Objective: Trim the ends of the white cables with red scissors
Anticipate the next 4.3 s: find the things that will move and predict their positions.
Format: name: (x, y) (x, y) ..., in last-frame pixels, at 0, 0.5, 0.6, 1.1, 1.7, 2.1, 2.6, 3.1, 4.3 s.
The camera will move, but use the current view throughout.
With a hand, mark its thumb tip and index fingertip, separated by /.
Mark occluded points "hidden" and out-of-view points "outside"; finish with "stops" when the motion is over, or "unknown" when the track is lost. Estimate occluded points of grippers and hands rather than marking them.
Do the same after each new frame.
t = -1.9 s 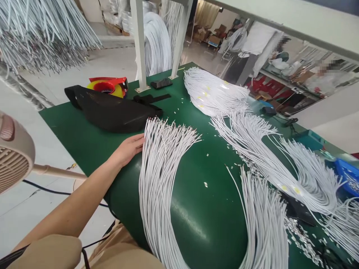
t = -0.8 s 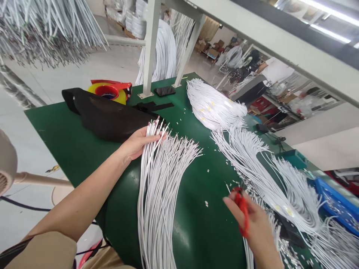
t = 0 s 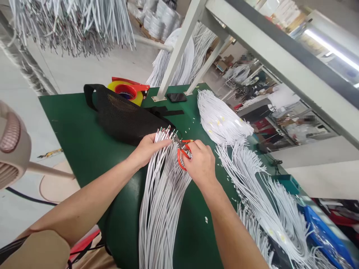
red-handled scissors: (183, 150) (183, 146) (184, 146) (184, 147) (193, 146) (182, 138) (191, 140) (201, 149) (202, 220)
bundle of white cables with stripped ends: (160, 205) (159, 203) (159, 203) (159, 204) (160, 205) (160, 205) (159, 209) (160, 211) (161, 214)
left hand: (173, 140)/(170, 139) (171, 140)/(169, 137) (171, 139)/(170, 137) (171, 140)/(170, 138) (171, 140)/(170, 138) (171, 142)/(173, 136) (164, 142)/(173, 136) (159, 144)/(174, 134) (160, 150)/(172, 128)
right hand: (184, 150)/(187, 150) (186, 146)/(187, 145) (187, 146)/(188, 146) (187, 148)/(188, 149) (183, 142)/(188, 151) (170, 136)/(170, 139) (179, 135)/(180, 142) (191, 141)/(189, 138) (197, 209)/(196, 211)

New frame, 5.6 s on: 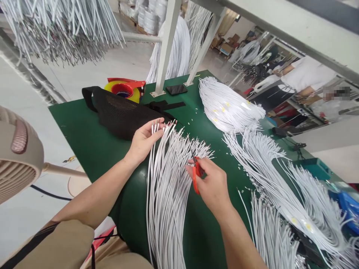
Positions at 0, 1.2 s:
red-handled scissors: (196, 173) (182, 143)
left hand: (164, 130)/(163, 119) (169, 137)/(169, 128)
right hand: (188, 165)/(192, 173) (183, 140)/(186, 145)

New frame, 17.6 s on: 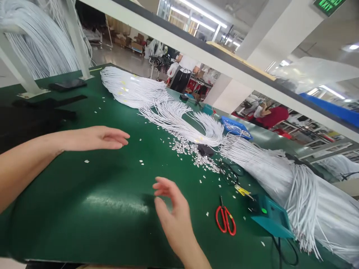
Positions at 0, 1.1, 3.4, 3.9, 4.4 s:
red-handled scissors: (225, 217) (225, 217) (225, 217) (225, 217) (219, 207)
bundle of white cables: (194, 135) (235, 117) outside (52, 256) hidden
left hand: (121, 146)/(128, 138) (218, 118)/(212, 111) (120, 145)/(119, 124) unknown
right hand: (160, 201)/(155, 182) (127, 188)/(131, 192) (148, 205)/(146, 203) (133, 192)/(131, 184) (210, 208)/(207, 205)

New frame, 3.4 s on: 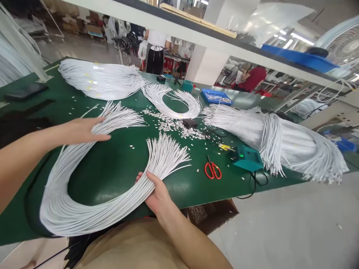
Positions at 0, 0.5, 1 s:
bundle of white cables: (62, 213) (60, 180) hidden
right hand: (147, 173)/(145, 173) (127, 163)/(125, 160) (199, 164)/(197, 163)

